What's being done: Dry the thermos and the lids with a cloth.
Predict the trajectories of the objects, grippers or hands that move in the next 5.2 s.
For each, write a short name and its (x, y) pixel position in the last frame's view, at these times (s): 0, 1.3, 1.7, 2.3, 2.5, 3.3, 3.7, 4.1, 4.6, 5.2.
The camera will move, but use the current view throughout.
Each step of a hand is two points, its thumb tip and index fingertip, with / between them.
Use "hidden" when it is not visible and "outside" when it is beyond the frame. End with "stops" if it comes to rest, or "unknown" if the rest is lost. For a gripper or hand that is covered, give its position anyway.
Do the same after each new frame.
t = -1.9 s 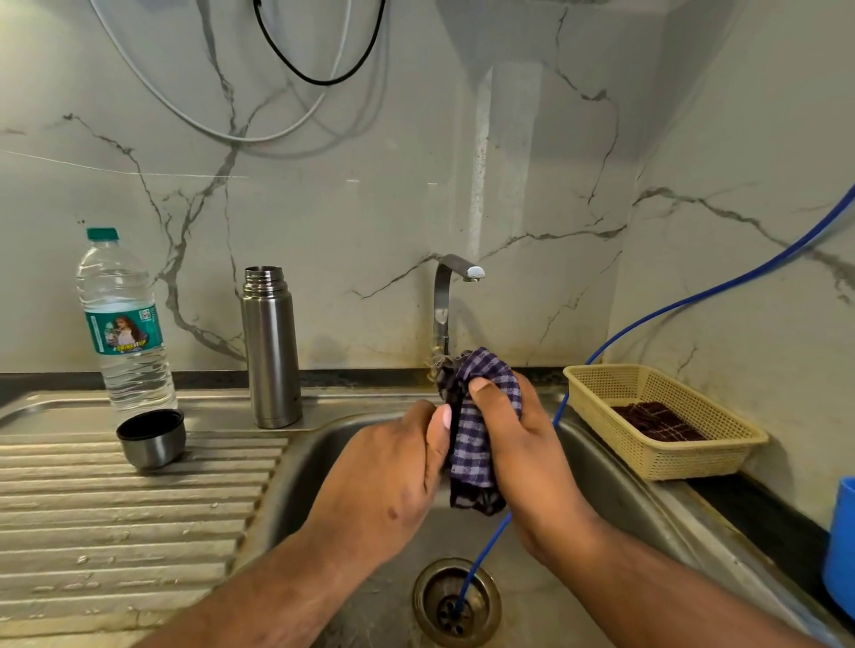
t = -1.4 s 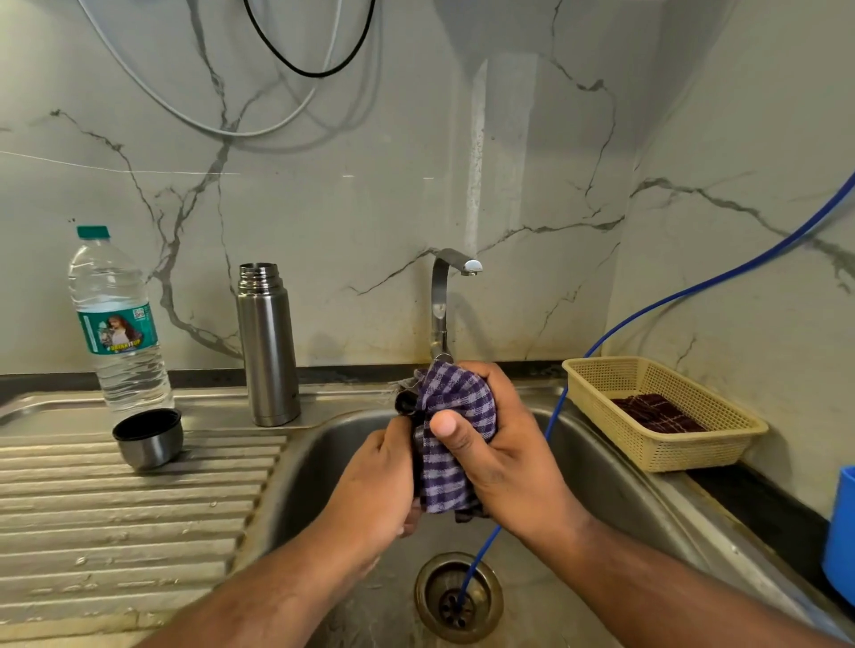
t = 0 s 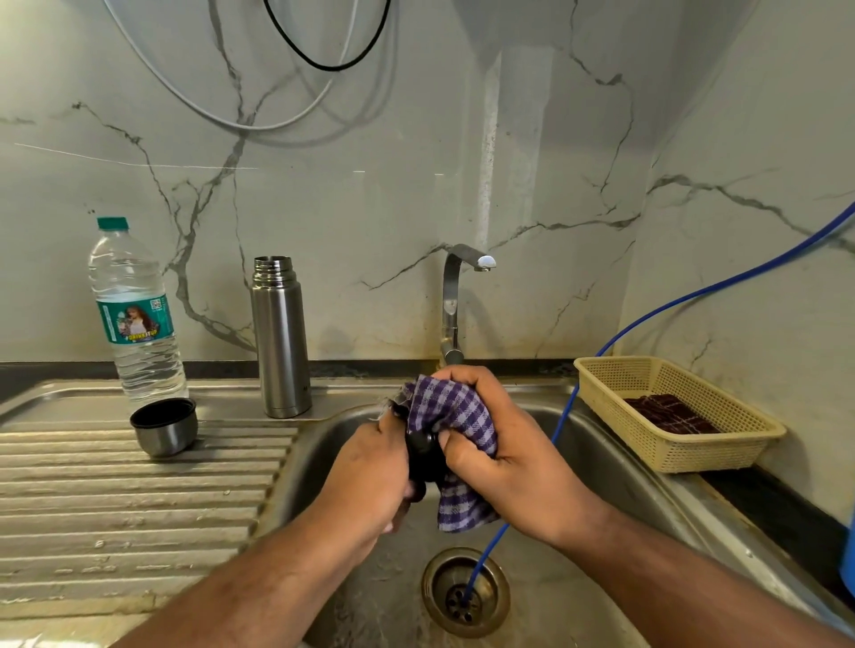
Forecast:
purple checkered cloth: (457, 434) (467, 444) (472, 420) (499, 403) (500, 407) (497, 412) (496, 424) (491, 411) (495, 419) (496, 437)
black thermos stopper: (425, 456) hidden (433, 451) (465, 419) (463, 413) (468, 422) (463, 427) (460, 427) (462, 420) (466, 427)
left hand: (392, 408)/(410, 434) (446, 386)/(455, 439) (432, 371)/(462, 431) (463, 404)/(478, 436) (475, 436)/(485, 402) (478, 447)/(490, 404) (486, 455)/(484, 399) (468, 415)/(489, 461) (482, 452)/(471, 395) (475, 461)/(489, 394)
right hand: (445, 434)/(429, 382) (459, 387)/(450, 383) (458, 394)/(458, 363) (486, 375)/(489, 351) (490, 372)/(485, 355) (490, 373)/(482, 362) (501, 364)/(480, 364) (479, 384)/(478, 360) (492, 368)/(476, 367) (495, 374)/(464, 385)

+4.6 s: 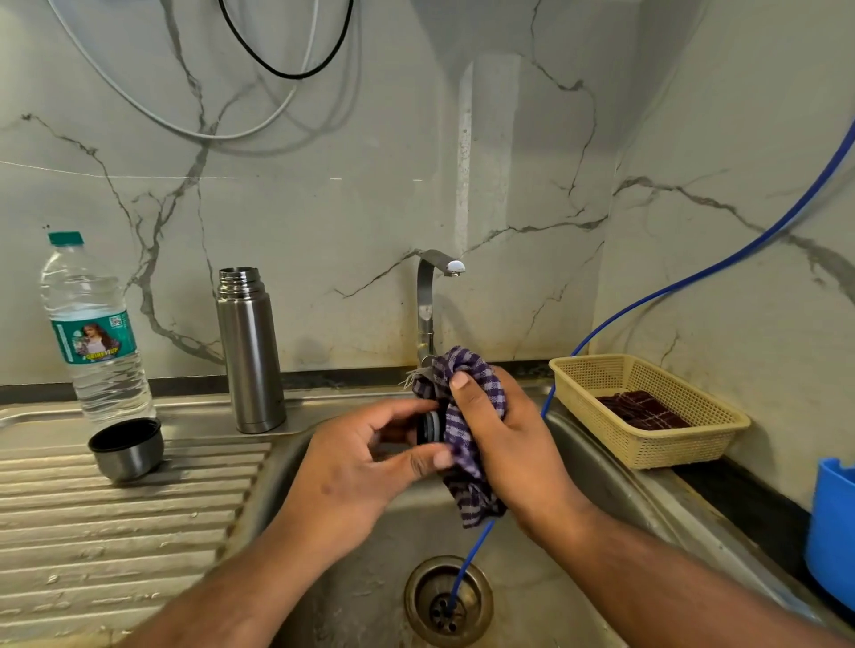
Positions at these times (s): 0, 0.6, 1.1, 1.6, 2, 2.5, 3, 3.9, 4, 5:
purple checkered cloth: (465, 425) (469, 443) (469, 413) (489, 403) (471, 402) (473, 434) (474, 394) (458, 412) (470, 410) (469, 418)
black thermos stopper: (432, 428) (436, 435) (445, 456) (458, 437) (438, 423) (439, 440) (447, 416) (435, 449) (442, 435) (436, 437)
left hand: (451, 459)/(440, 402) (445, 469)/(457, 400) (444, 444)/(471, 435) (436, 435)/(471, 426) (454, 443)/(466, 398) (457, 469)/(463, 402) (447, 429)/(453, 424) (442, 425)/(461, 448) (457, 458)/(462, 414) (460, 471)/(440, 420)
right hand: (460, 374)/(445, 373) (464, 380)/(435, 391) (462, 375)/(452, 367) (486, 353)/(471, 346) (455, 377)/(457, 355) (471, 370)/(453, 376) (460, 376)/(466, 350) (439, 401)/(442, 367) (464, 371)/(454, 362) (463, 377)/(456, 371)

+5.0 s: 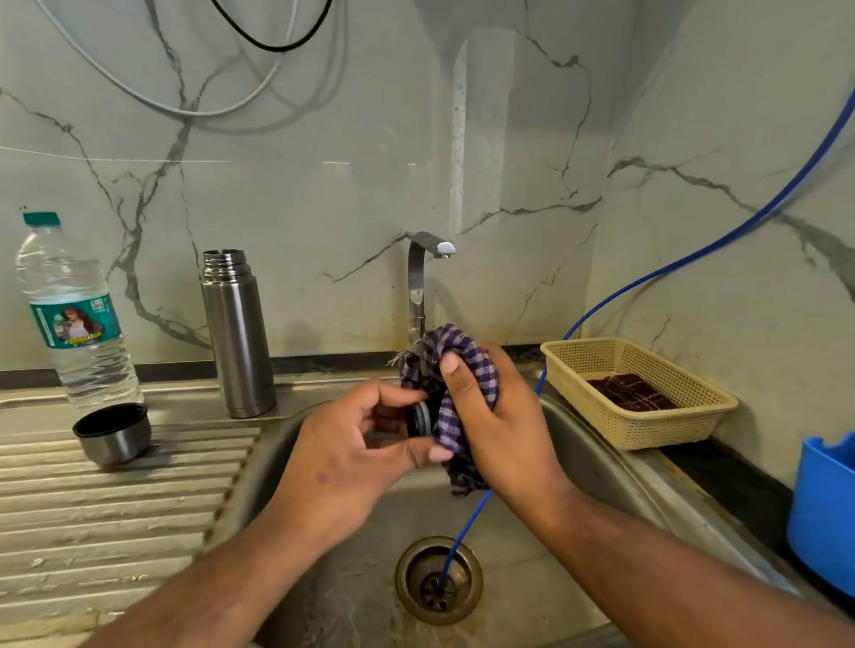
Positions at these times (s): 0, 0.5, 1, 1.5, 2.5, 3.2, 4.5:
purple checkered cloth: (454, 398) (458, 421) (473, 393) (483, 402) (631, 376) stops
black thermos stopper: (423, 418) (427, 419) (448, 413) (436, 388) (379, 415) (221, 387) (149, 463)
left hand: (446, 452)/(428, 402) (433, 455)/(427, 397) (443, 436)/(444, 403) (405, 396)/(428, 388) (380, 412)/(375, 389) (250, 379)/(227, 369) (252, 480)/(262, 451)
right hand: (450, 358)/(444, 353) (461, 353)/(437, 362) (487, 333)/(460, 350) (455, 349)/(459, 349) (593, 377)/(622, 345) (357, 441)/(357, 436) (374, 480)/(373, 483)

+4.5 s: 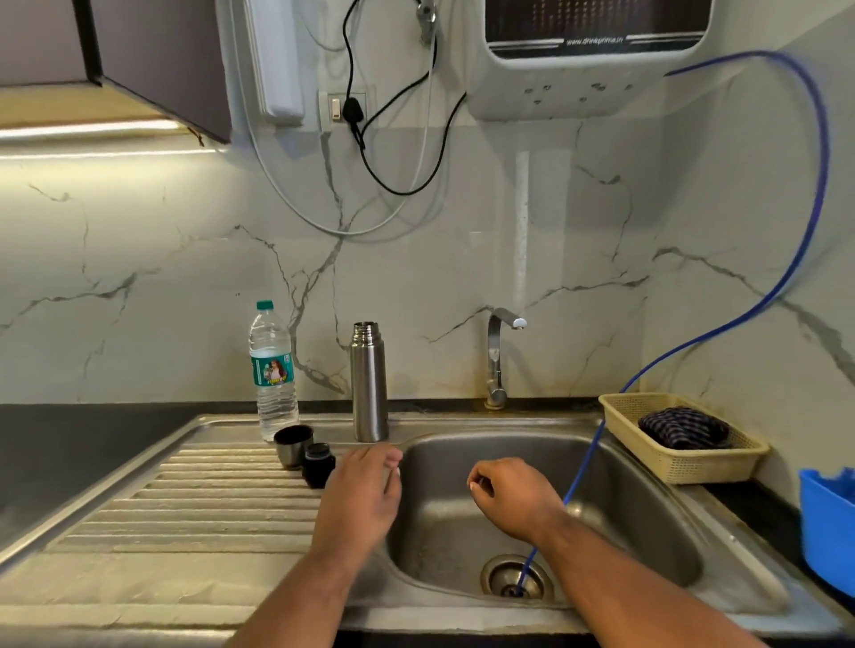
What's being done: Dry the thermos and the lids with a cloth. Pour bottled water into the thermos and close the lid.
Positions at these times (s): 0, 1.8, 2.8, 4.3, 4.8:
steel thermos: (369, 382) (369, 382) (369, 382) (337, 409) (339, 383)
clear plastic water bottle: (272, 371) (272, 371) (277, 367) (274, 361) (285, 319)
teal bottle cap: (265, 306) (265, 306) (268, 304) (265, 301) (280, 259)

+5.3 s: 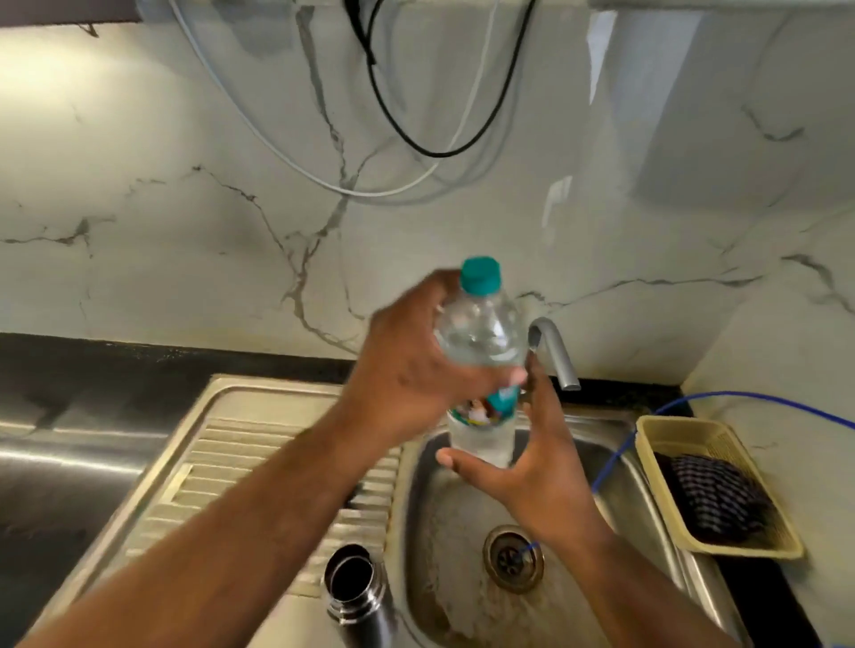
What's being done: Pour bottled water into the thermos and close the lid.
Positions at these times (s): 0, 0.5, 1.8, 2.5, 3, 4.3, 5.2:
steel thermos: (359, 601) (359, 601) (359, 601) (359, 601) (359, 601) (449, 501) (444, 509)
clear plastic water bottle: (481, 374) (564, 589) (562, 583) (531, 605) (545, 594) (577, 500) (572, 507)
teal bottle cap: (481, 275) (594, 494) (328, 410) (313, 586) (304, 594) stops
left hand: (528, 379)/(483, 290) (598, 495)/(628, 472) (319, 388)/(339, 394) (327, 578)/(313, 555) outside/(342, 535) (493, 531)/(461, 471) (489, 537)/(453, 476)
right hand: (445, 461)/(504, 354) (525, 614)/(552, 530) (511, 616)/(557, 532) outside/(513, 552) (499, 645)/(531, 544) (564, 552)/(548, 450) (563, 561)/(541, 453)

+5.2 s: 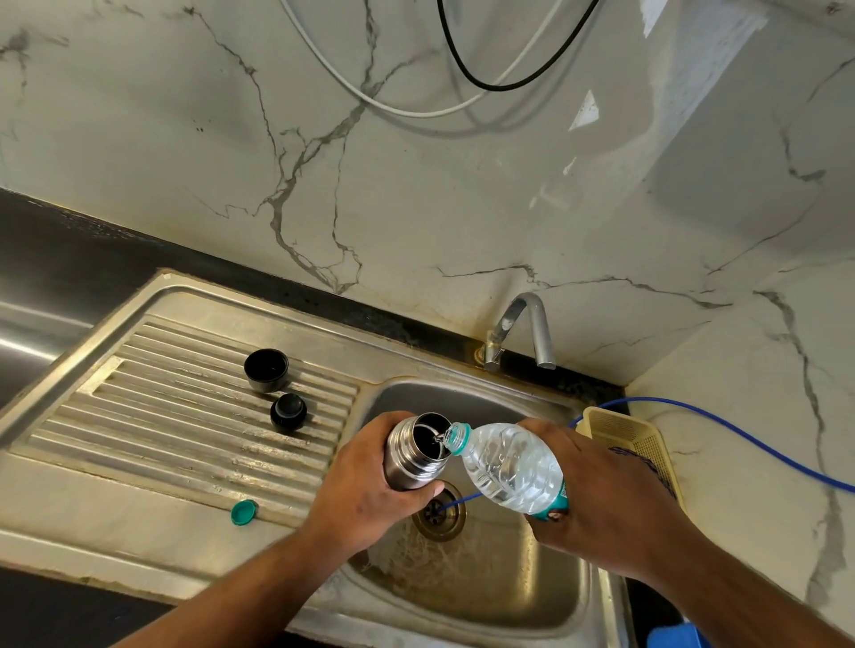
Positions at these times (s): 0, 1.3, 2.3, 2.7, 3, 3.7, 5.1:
steel thermos: (414, 454) (412, 448) (411, 452) (412, 453) (412, 455) (397, 464) (394, 451)
clear plastic water bottle: (530, 474) (527, 465) (527, 466) (526, 467) (527, 467) (512, 472) (509, 459)
left hand: (446, 488)/(423, 425) (445, 483)/(424, 420) (445, 487)/(423, 423) (446, 488)/(425, 426) (446, 491)/(424, 425) (434, 499)/(409, 430) (425, 493)/(404, 424)
right hand: (515, 521)/(514, 420) (515, 506)/(509, 406) (516, 506)/(506, 406) (515, 507)/(505, 408) (519, 509)/(506, 408) (505, 516)/(492, 417) (506, 495)/(495, 396)

